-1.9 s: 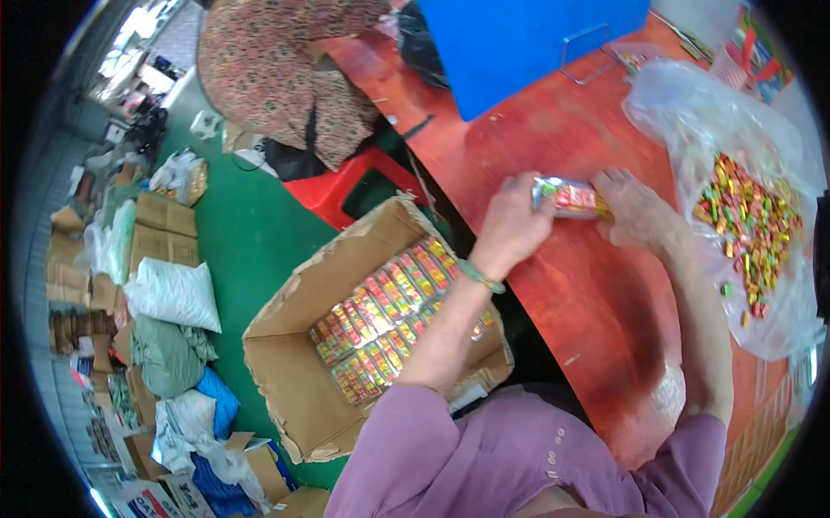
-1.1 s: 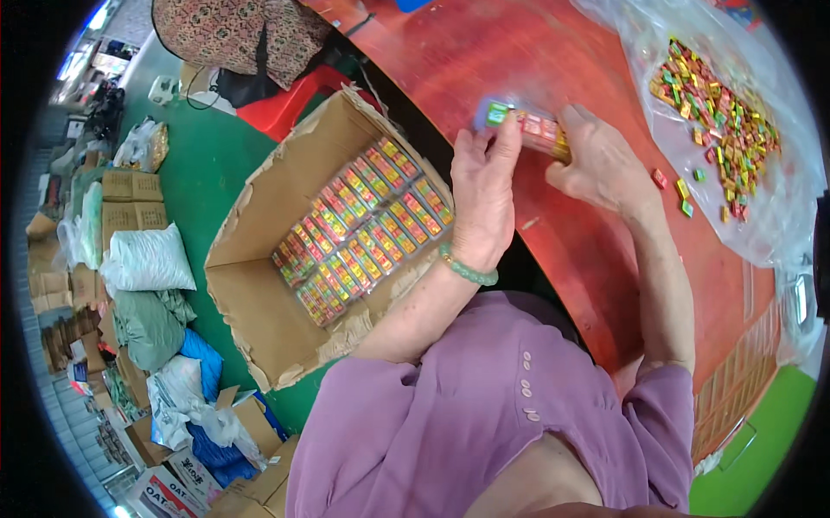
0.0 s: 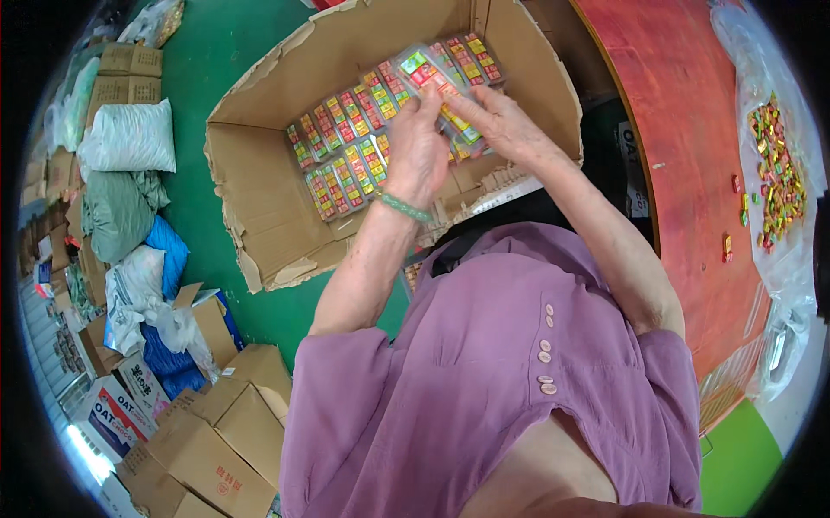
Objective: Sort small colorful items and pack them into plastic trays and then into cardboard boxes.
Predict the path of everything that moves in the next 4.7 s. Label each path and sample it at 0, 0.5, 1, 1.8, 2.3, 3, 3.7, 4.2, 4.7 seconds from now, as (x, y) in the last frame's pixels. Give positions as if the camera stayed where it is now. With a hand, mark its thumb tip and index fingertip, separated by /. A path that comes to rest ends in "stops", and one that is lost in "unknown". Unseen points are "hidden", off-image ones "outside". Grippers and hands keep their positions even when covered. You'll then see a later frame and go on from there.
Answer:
clear plastic pack filled with colorful items: (440, 95) (356, 118) (353, 113) (359, 115) hidden hidden hidden hidden hidden
clear plastic tray: hidden hidden hidden hidden hidden (764, 314) (738, 302) (696, 299) (687, 314)
left hand: (423, 80)/(442, 81) (353, 108)/(362, 105) (355, 103)/(355, 101) (357, 105)/(351, 104) (332, 102)/(332, 101) (385, 78)/(366, 63) (377, 73)/(358, 61) outside (744, 148)/(760, 143)
right hand: (445, 99)/(451, 105) (467, 117)/(473, 89) (643, 119)/(638, 109) (629, 114)/(630, 110) (597, 103)/(605, 99) (580, 107)/(589, 104) (747, 284)/(751, 291) (699, 290)/(720, 293) (770, 208)/(772, 208)

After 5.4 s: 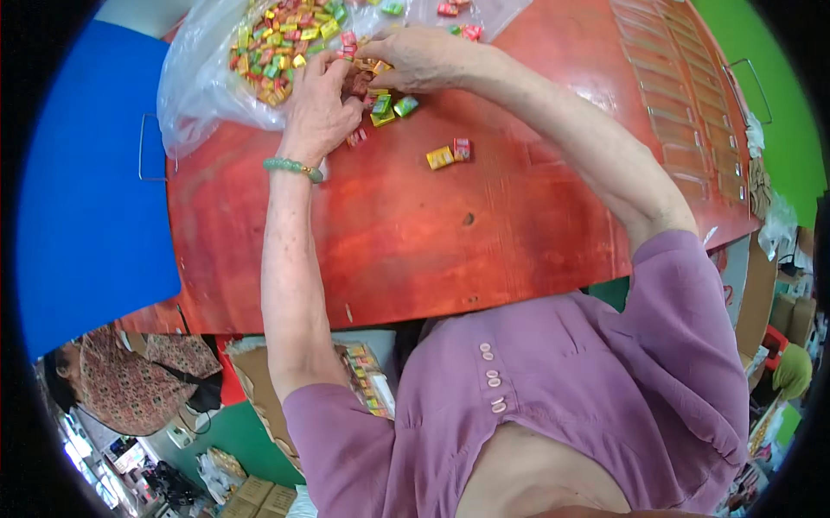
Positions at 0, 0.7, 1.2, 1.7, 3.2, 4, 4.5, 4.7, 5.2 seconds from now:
small yellow packet: hidden hidden hidden (507, 246) (471, 253) (456, 253) (458, 239) (466, 244) hidden
small orange packet: hidden hidden hidden (518, 229) (513, 246) (518, 224) (490, 205) (484, 219) (486, 220)
small green packet: hidden (411, 207) (424, 213) (460, 245) (460, 270) hidden hidden hidden hidden
left hand: (347, 94)/(353, 67) (384, 195)/(371, 176) (414, 235)/(409, 209) (454, 267)/(454, 235) (474, 277)/(456, 259) (464, 267)/(444, 252) (464, 252)/(444, 237) (472, 257)/(452, 237) (475, 250)/(457, 235)
right hand: (368, 85)/(359, 62) (460, 198)/(426, 174) (480, 233)/(466, 211) (527, 232)/(515, 214) (514, 258)/(507, 230) (520, 237)/(515, 212) (507, 208)/(486, 193) (505, 224)/(482, 205) (479, 183)/(471, 162)

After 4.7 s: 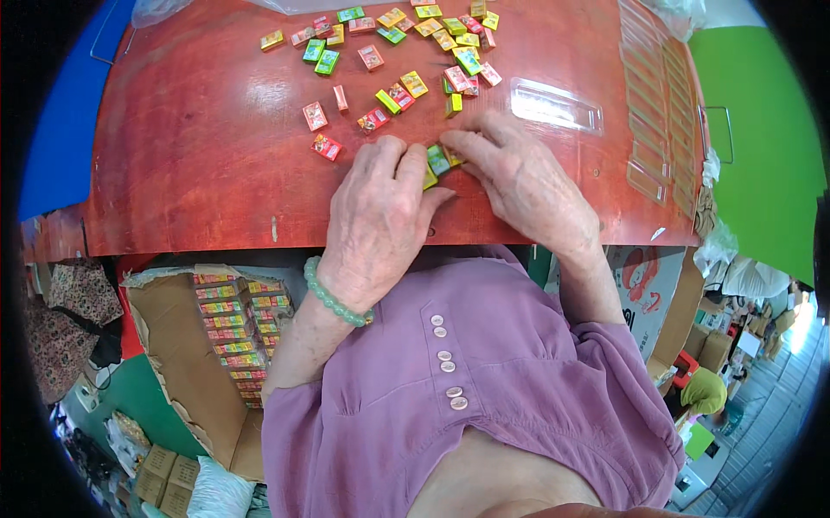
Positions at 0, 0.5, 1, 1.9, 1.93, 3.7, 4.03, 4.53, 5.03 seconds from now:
small green and blue packet: (437, 159) (442, 162) (439, 162) (440, 167) (440, 167) (453, 186) (550, 114) (544, 102) (549, 108)
small yellow packet: (427, 176) hidden hidden (424, 177) (423, 176) hidden hidden (539, 102) (543, 103)
small orange packet: (453, 153) (455, 154) (455, 154) (455, 154) (455, 154) (464, 185) (558, 115) (553, 106) (558, 111)
small yellow packet: (454, 105) (456, 107) (490, 142) (485, 147) (485, 147) hidden hidden hidden (581, 119)
small pink packet: (458, 79) (458, 79) (458, 79) (493, 104) (498, 111) hidden hidden hidden hidden
left hand: (432, 191)/(417, 161) (436, 183)/(423, 160) (436, 195)/(427, 151) (430, 195)/(425, 156) (429, 194)/(424, 156) (431, 197)/(443, 163) (528, 125)/(539, 100) (526, 118)/(533, 88) (513, 151)/(521, 94)
right hand: (475, 162)/(456, 136) (459, 112)/(456, 89) (495, 159)/(500, 141) (479, 115)/(479, 86) (486, 123)/(487, 95) (466, 196)/(469, 168) (555, 126)/(562, 103) (553, 119)/(555, 92) (561, 154)/(581, 117)

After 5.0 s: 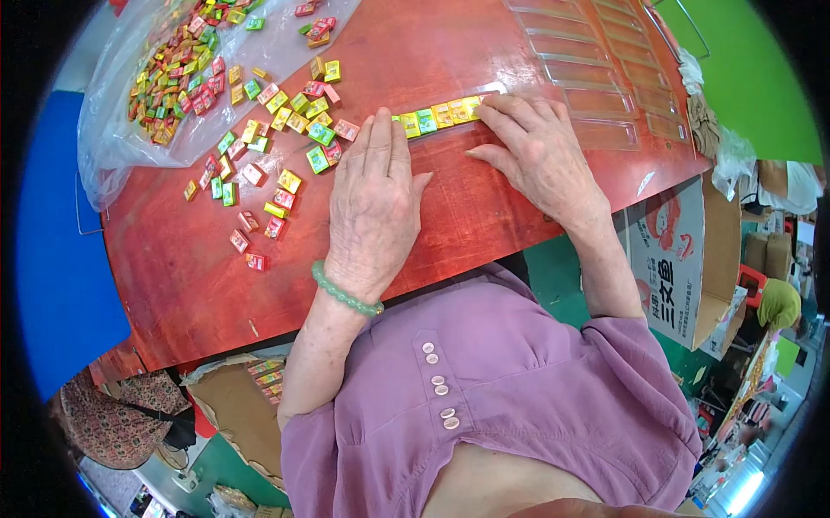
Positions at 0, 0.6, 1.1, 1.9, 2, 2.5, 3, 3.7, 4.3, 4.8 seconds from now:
clear plastic tray: (444, 115) (446, 112) (392, 215) (207, 291) (198, 285) stops
small green and blue packet: (427, 120) (442, 114) (325, 197) (211, 311) (209, 310) (200, 303) stops
small yellow packet: (410, 124) hidden hidden hidden hidden (202, 315) stops
small orange packet: (442, 115) hidden hidden (207, 299) (205, 298) (198, 291) stops
small yellow packet: (473, 107) hidden hidden (205, 274) (196, 268) stops
small green packet: hidden hidden hidden hidden hidden (266, 184) (311, 204) (342, 216) stops
small green packet: hidden hidden hidden hidden hidden hidden (313, 228) (320, 244) (342, 229) (361, 258)
small red packet: hidden hidden hidden hidden (301, 200) (367, 220) stops
small pink packet: hidden hidden hidden hidden hidden hidden (452, 194) (450, 196) (439, 197) (467, 177)
small red packet: hidden hidden hidden hidden hidden (358, 164) (416, 165) (407, 170) stops
left hand: (422, 178)/(395, 121) (433, 164)/(411, 116) (386, 247)/(368, 207) (222, 312)/(200, 299) (217, 288)/(191, 277) (285, 206)/(268, 179) (324, 234)/(306, 200) (338, 244)/(307, 211) (350, 238)/(341, 196) (366, 260)/(354, 224)
right hand: (480, 152)/(480, 102) (495, 151)/(497, 97) (444, 230)/(428, 191) (302, 232)/(296, 203) (314, 214)/(312, 187) (358, 171)/(369, 154) (433, 172)/(444, 169) (452, 203)/(435, 168) (441, 204)/(449, 195) (460, 188)/(473, 166)

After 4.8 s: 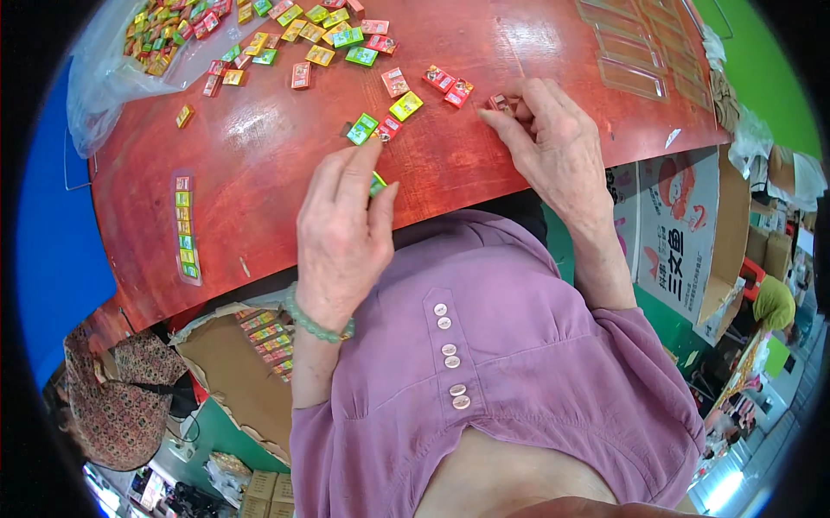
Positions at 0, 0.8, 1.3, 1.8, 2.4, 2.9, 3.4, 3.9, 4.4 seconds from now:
small green packet: (362, 128) (362, 128) (345, 133) (369, 151) (377, 178) (378, 182) (383, 185) hidden hidden
small green packet: (376, 184) (420, 144) (425, 146) (428, 147) (434, 145) (428, 149) (422, 155) (375, 175) (378, 168)
small red packet: (388, 129) (388, 129) (388, 129) (388, 129) (392, 166) (405, 172) (404, 174) (361, 182) (363, 179)
small red packet: (459, 92) (455, 103) (466, 119) (464, 134) (461, 153) (461, 145) (440, 154) (417, 157) (393, 161)
small pink packet: (499, 104) (491, 103) (483, 120) hidden hidden hidden hidden hidden (411, 153)
left hand: (381, 187)/(372, 141) (414, 158)/(411, 129) (392, 161)/(387, 121) (369, 173)/(372, 125) (390, 183)/(379, 155) (384, 199)/(371, 167) (410, 195)/(383, 145) (367, 194)/(356, 161) (380, 187)/(364, 144)
right hand: (490, 115)/(505, 93) (465, 116)/(460, 75) (464, 133)/(457, 96) (444, 169)/(430, 124) (446, 166)/(446, 138) (454, 163)/(447, 126) (442, 168)/(425, 133) (399, 181)/(379, 153) (422, 108)/(428, 87)

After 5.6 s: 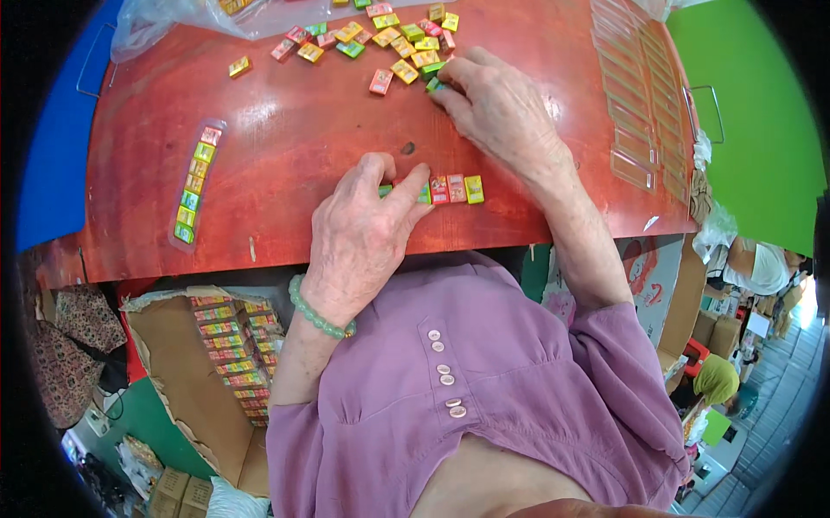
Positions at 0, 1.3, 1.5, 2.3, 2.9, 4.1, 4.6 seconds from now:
small green packet: (424, 193) (422, 193) (422, 193) (416, 191) (409, 194) hidden (610, 158)
small red packet: (440, 189) (440, 189) (440, 189) (440, 189) (424, 191) (628, 163) (623, 164)
small pink packet: (456, 188) (456, 188) (456, 188) (456, 188) (441, 190) (634, 168) (630, 168)
small yellow packet: (475, 189) (475, 189) (475, 189) (475, 189) (461, 191) (642, 173) (638, 173)
small green packet: (437, 85) (456, 113) (463, 136) (466, 138) hidden hidden (658, 186)
small pink packet: (455, 125) (455, 125) (444, 141) (450, 141) (491, 134) stops
left hand: (418, 210)/(418, 173) (420, 211)/(417, 172) (420, 212)/(416, 173) (415, 210)/(413, 170) (410, 205)/(416, 168) (621, 172)/(620, 154) (606, 175)/(613, 142)
right hand: (436, 94)/(450, 80) (466, 114)/(439, 97) (464, 121)/(444, 102) (465, 150)/(443, 126) (459, 212)/(455, 170) (632, 178)/(640, 160) (627, 182)/(643, 154)

